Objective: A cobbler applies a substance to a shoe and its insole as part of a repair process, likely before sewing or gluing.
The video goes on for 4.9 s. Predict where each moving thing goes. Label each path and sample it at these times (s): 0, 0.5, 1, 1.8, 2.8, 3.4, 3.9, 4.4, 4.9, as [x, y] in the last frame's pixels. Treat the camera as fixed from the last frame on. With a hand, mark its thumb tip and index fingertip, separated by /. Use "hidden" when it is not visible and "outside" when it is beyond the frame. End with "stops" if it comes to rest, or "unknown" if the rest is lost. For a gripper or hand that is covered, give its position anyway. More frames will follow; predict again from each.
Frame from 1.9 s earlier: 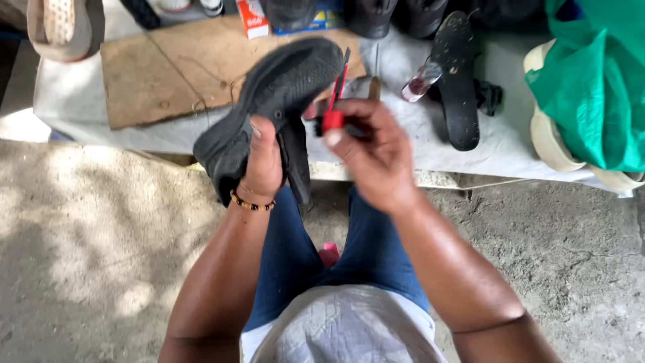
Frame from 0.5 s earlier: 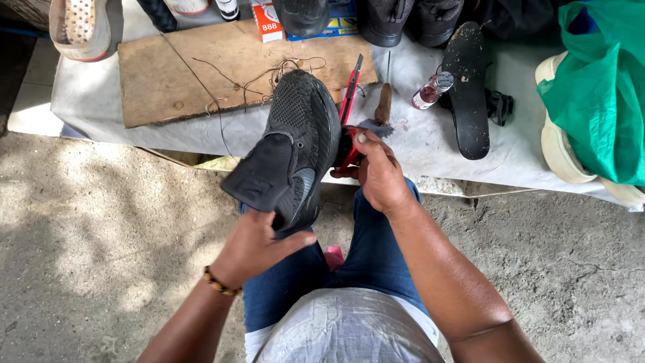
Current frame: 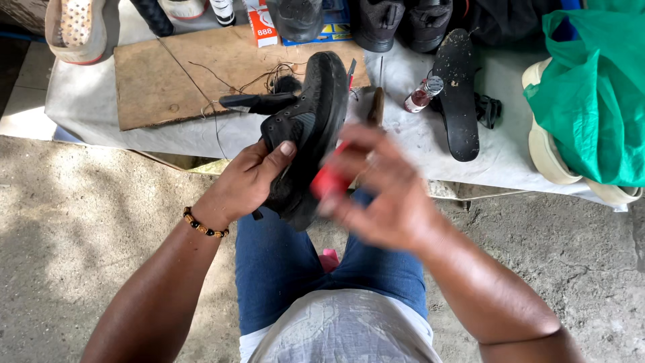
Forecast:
black sneaker: [305, 136] [321, 184] [314, 155] [296, 181] [331, 174] [309, 181] [285, 196] [287, 144] [292, 137]
red shoe brush: [333, 177] [391, 92] [283, 223] [338, 157] [406, 119] [385, 141] [374, 158] [314, 145] [325, 126]
left hand: [289, 145]/[302, 143] [305, 179]/[284, 194] [301, 145]/[278, 171] [295, 154]/[261, 172] [321, 185]/[289, 184] [298, 203]/[305, 199] [270, 195]/[266, 186] [317, 180]/[301, 199] [316, 171]/[307, 138]
right hand: [322, 204]/[329, 165] [377, 103]/[387, 75] [270, 251]/[275, 214] [327, 178]/[333, 146] [406, 123]/[411, 107] [394, 132]/[386, 128] [382, 150]/[372, 144] [295, 168]/[305, 136] [306, 147]/[317, 114]

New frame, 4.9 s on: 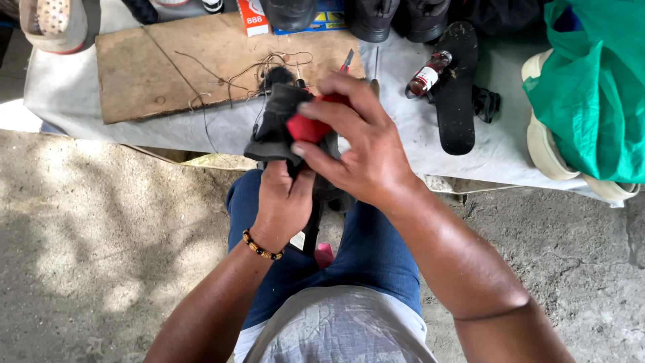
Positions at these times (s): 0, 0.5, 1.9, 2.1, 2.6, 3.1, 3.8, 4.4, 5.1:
black sneaker: [282, 131] [273, 122] [319, 154] [318, 164] [285, 180] [271, 175] [281, 171] [275, 202] [251, 166]
red shoe brush: [314, 121] [330, 145] [369, 97] [380, 91] [356, 148] [331, 196] [303, 240] [317, 157] [358, 105]
left hand: [308, 166]/[298, 132] [268, 143]/[265, 124] [341, 184]/[337, 165] [338, 198]/[336, 178] [291, 192]/[288, 210] [300, 187]/[311, 164] [270, 245]/[273, 235] [260, 251]/[271, 218] [174, 179]/[218, 153]
right hand: [295, 142]/[306, 108] [312, 158]/[322, 127] [351, 124]/[364, 84] [365, 101]/[368, 79] [351, 171]/[353, 127] [331, 246]/[317, 208] [305, 287]/[288, 250] [313, 174]/[313, 148] [364, 104]/[360, 87]

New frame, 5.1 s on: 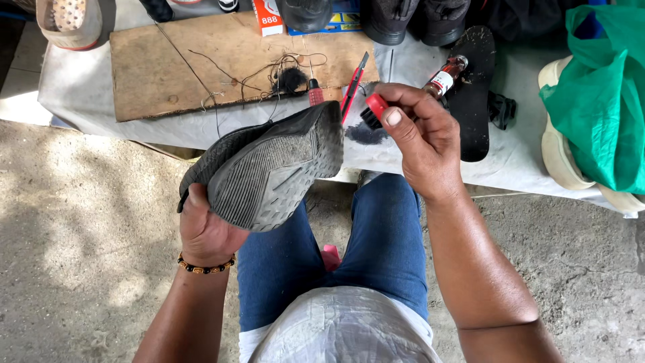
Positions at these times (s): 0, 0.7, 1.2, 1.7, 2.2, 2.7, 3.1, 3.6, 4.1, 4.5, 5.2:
black sneaker: [267, 169] [309, 198] [269, 107] [197, 63] [202, 49] [194, 52] stops
red shoe brush: [376, 110] [378, 113] [378, 176] [364, 192] [369, 188] [376, 187] [363, 189] [378, 189] stops
small glass bottle with red liquid: [444, 79] [444, 79] [444, 79] [444, 79] [444, 79] [444, 79] [444, 79] [447, 62] [422, 55] [421, 61] [422, 54]
dusty black sneaker: [304, 14] [304, 14] [304, 14] [304, 14] [304, 14] [304, 14] [304, 14] [304, 14] [304, 14] [304, 14] outside
left hand: [190, 181]/[235, 155] [276, 247]/[291, 192] [305, 209]/[266, 193] [253, 136]/[235, 129] [266, 117]/[239, 97] [278, 127]/[262, 84] [349, 111]/[351, 89] [434, 87]/[433, 62] [420, 75]/[412, 44] [423, 83]/[422, 38] outside
right hand: [383, 109]/[378, 91] [371, 116]/[374, 100] [385, 179]/[381, 161] [367, 190]/[363, 181] [376, 186]/[367, 176] [394, 174]/[365, 170] [368, 179]/[347, 176] [388, 177]/[362, 174] stops

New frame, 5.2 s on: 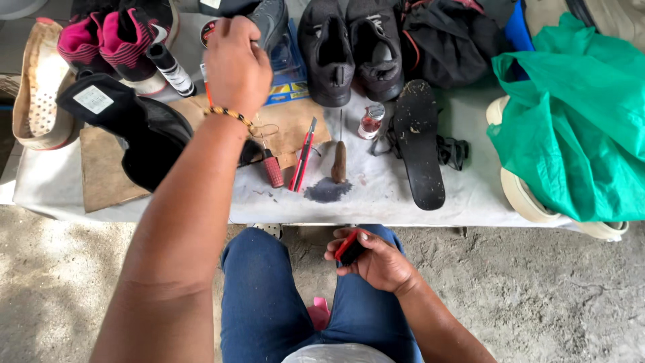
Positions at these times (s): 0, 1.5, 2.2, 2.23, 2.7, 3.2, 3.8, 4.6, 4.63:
black sneaker: [149, 141] [149, 141] [149, 141] [149, 141] [149, 141] [149, 141] [149, 141] [177, 156] [179, 156]
red shoe brush: [350, 248] [344, 194] hidden hidden hidden [352, 186] [354, 228] [268, 215] [261, 213]
dusty black sneaker: [257, 30] [307, 74] [282, 171] [284, 173] [299, 148] [242, 46] [263, 19] [263, 39] [263, 39]
left hand: [249, 52]/[254, 38] [301, 142]/[278, 132] [247, 200]/[298, 165] [246, 199]/[296, 167] [303, 207]/[290, 176] [299, 161]/[324, 120] [261, 79]/[287, 74] [184, 160]/[193, 164] [186, 160]/[197, 163]
right hand: [362, 235]/[336, 235] [353, 181]/[319, 144] [373, 239]/[316, 210] [373, 240]/[316, 211] [373, 203]/[323, 185] [368, 151]/[322, 146] [347, 210]/[321, 199] [243, 236]/[245, 193] [236, 234]/[239, 189]

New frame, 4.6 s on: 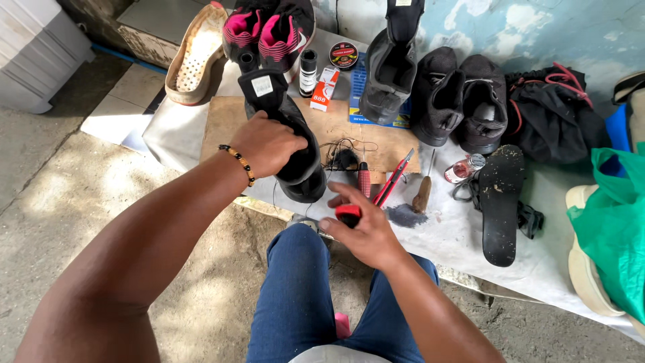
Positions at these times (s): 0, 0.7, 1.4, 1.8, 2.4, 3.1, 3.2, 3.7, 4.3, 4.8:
black sneaker: [287, 143] [281, 136] [281, 135] [283, 141] [278, 138] [286, 139] [285, 138] [286, 146] [276, 140] [273, 140]
red shoe brush: [348, 214] [316, 189] [318, 184] [320, 183] [329, 155] [382, 191] [382, 187] [377, 163] [323, 127] [314, 126]
red-handled awl: [364, 180] [364, 180] [364, 180] [364, 180] [364, 180] [364, 180] [362, 175] [365, 156] [305, 122] [296, 121]
left hand: [292, 148]/[297, 153] [296, 146]/[302, 155] [298, 143]/[301, 148] [293, 148]/[302, 150] [280, 136]/[288, 118] [286, 138]/[291, 133] [286, 140]/[290, 133] [290, 152]/[298, 125] [303, 157]/[297, 125] [300, 157]/[295, 126]
right hand: [324, 224]/[334, 187] [292, 200]/[300, 159] [298, 192]/[307, 159] [298, 191]/[305, 162] [314, 171]/[309, 139] [377, 186]/[377, 185] [367, 191]/[362, 185] [352, 172]/[364, 148] [305, 147]/[303, 140] [304, 143]/[303, 140]

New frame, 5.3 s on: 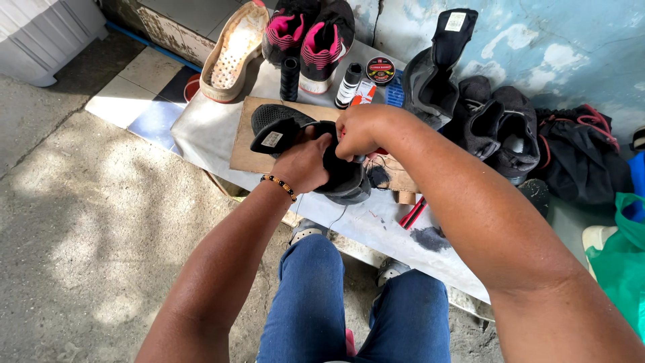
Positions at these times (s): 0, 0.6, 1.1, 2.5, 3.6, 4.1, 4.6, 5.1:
black sneaker: [312, 153] [313, 153] [312, 154] [314, 131] [301, 127] stops
red shoe brush: [363, 146] [348, 151] [375, 142] [391, 159] [471, 284] [504, 328] [495, 359] [468, 351]
red-handled awl: [341, 136] [343, 149] [360, 132] [388, 155] [397, 166] stops
black insole: hidden hidden hidden hidden [407, 261] [423, 275] [410, 316] [403, 326]
left hand: [334, 168]/[332, 146] [333, 168]/[330, 151] [337, 172]/[326, 152] [319, 122]/[320, 112] [382, 230]/[385, 194] [389, 276]/[381, 273] [395, 317]/[387, 313] [392, 328]/[387, 328]
right hand: [350, 157]/[348, 154] [335, 166]/[345, 154] [351, 155]/[351, 145] [382, 165]/[391, 155] [451, 286]/[455, 281] [500, 315]/[492, 279] [515, 338]/[482, 315] [473, 338]/[467, 319]

